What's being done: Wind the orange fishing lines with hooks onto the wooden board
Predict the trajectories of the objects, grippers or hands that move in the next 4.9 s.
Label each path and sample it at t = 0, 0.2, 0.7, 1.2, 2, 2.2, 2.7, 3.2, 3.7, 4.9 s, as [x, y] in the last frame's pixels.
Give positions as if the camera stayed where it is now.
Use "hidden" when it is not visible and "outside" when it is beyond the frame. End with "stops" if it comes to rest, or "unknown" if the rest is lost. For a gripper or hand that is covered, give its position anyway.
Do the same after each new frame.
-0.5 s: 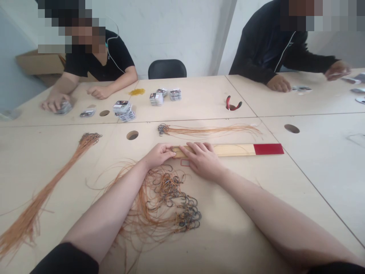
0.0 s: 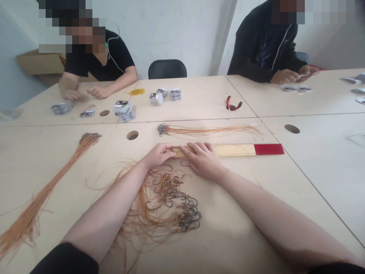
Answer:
wooden board with red end: [226, 150] [227, 151] [228, 151] [228, 152] [229, 153] [230, 154] stops

